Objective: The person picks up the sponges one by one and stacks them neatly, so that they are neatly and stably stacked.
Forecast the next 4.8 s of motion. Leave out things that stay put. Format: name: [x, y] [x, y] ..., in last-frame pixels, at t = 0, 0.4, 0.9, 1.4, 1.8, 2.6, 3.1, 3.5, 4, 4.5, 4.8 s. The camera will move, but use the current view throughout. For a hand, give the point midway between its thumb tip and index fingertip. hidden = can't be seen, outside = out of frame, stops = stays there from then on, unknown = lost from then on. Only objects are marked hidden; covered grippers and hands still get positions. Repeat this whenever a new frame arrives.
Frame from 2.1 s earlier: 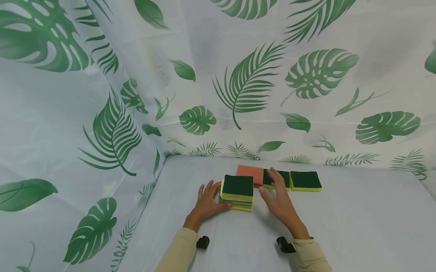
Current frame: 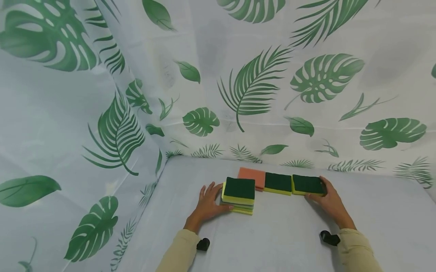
green and yellow sponge: [308, 185] [308, 186] [310, 186] [315, 185] [303, 179] [266, 177] [249, 182] [243, 183] stops
right hand: [321, 184] [322, 186] [324, 185] [329, 185] [316, 179] [279, 177] [262, 181] [256, 181] stops

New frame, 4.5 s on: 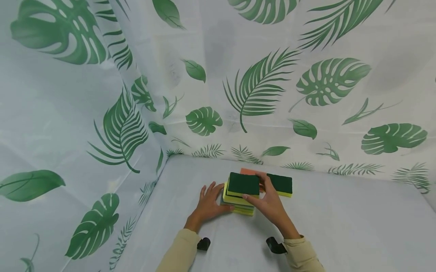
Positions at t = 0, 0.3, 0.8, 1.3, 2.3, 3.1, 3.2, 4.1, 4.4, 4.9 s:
green and yellow sponge: [281, 185] [281, 185] [281, 185] [281, 185] [279, 183] [280, 184] [280, 184] [285, 182] [277, 176] [253, 176]
right hand: [255, 183] [256, 182] [270, 174] [287, 173] [292, 182] [292, 183] [292, 184] [299, 181] [292, 176] [269, 176]

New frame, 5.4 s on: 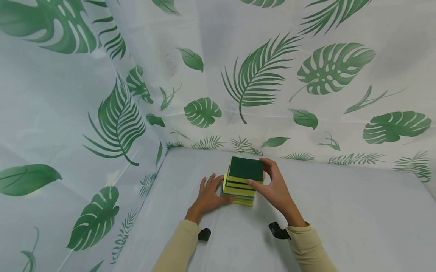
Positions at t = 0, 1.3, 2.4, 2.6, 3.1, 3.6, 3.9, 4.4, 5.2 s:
orange sponge: [261, 167] [261, 167] [261, 167] [266, 167] [267, 168] [267, 167] [266, 164] [274, 158] [277, 146]
right hand: [261, 169] [273, 160] [271, 169] [269, 170] [269, 171] [269, 170] [272, 169] [281, 161] [279, 151]

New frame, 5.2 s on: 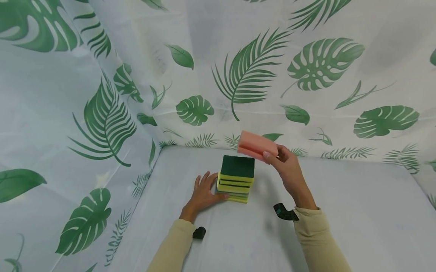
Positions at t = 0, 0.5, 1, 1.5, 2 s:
orange sponge: [258, 147] [246, 155] [240, 159] stops
right hand: [272, 148] [262, 156] [256, 160] [255, 161] [260, 160]

